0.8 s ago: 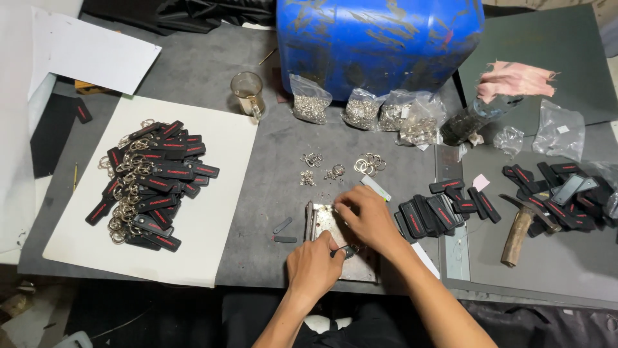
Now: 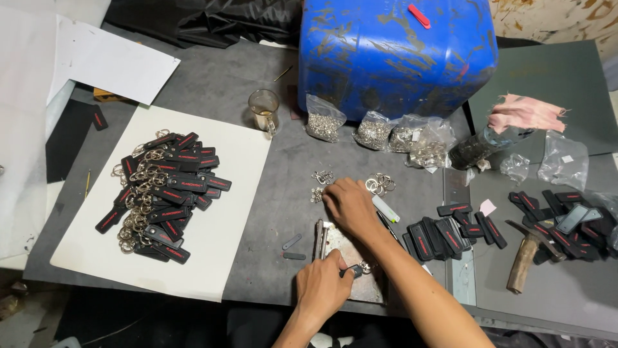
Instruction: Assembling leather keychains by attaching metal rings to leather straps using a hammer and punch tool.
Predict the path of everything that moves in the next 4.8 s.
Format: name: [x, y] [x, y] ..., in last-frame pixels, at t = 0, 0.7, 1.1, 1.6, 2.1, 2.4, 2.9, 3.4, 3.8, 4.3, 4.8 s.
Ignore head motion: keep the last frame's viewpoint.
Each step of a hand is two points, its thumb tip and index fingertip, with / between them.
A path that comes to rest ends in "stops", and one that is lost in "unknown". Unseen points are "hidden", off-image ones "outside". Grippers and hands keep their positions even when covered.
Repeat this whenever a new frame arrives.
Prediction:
metal punch tool: [319, 234] [319, 234] [319, 234] [319, 234] [319, 234] [319, 234] [319, 234] [319, 234] [319, 234] [320, 226] [336, 233]
left hand: [349, 270]/[340, 269] [347, 272]/[340, 269] [347, 273]/[340, 270] [348, 272]/[341, 270] [346, 272]/[342, 270] [351, 274]/[343, 271] [355, 275]/[353, 267] [354, 270]/[356, 261] [354, 270]/[355, 261] [319, 250]/[325, 241] [336, 240]/[335, 236]
right hand: [325, 196]/[328, 195] [358, 273]/[358, 272] [357, 277]/[356, 275] [357, 273]/[362, 267] [362, 271]/[367, 258] [358, 274]/[361, 260] [374, 281]/[374, 272] [369, 273]/[366, 263] [367, 275]/[366, 262] [363, 274]/[367, 260] [362, 269]/[365, 256]

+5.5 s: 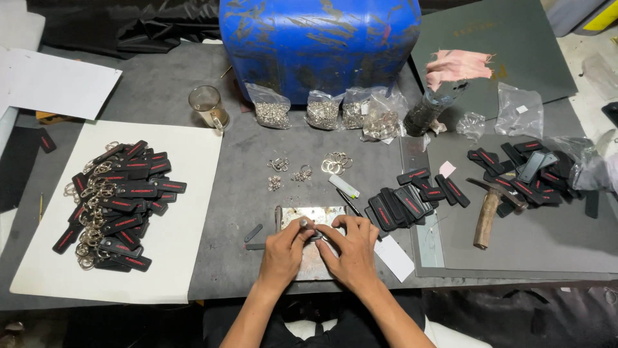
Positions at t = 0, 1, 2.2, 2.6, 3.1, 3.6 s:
hammer with wooden handle: [488, 212] [499, 207] [373, 297] [385, 223] [387, 231] [387, 231]
metal punch tool: [303, 225] [318, 229] [322, 229] [318, 226] [273, 218] hidden
left hand: [307, 231]/[312, 226] [305, 234]/[318, 228] [308, 233]/[318, 227] [309, 233]/[317, 227] [283, 226]/[281, 221] [268, 232]/[263, 217]
right hand: [318, 241]/[318, 227] [494, 219]/[503, 227] [368, 313]/[374, 314] [396, 245]/[403, 234] [325, 252]/[327, 234] [320, 247]/[322, 234]

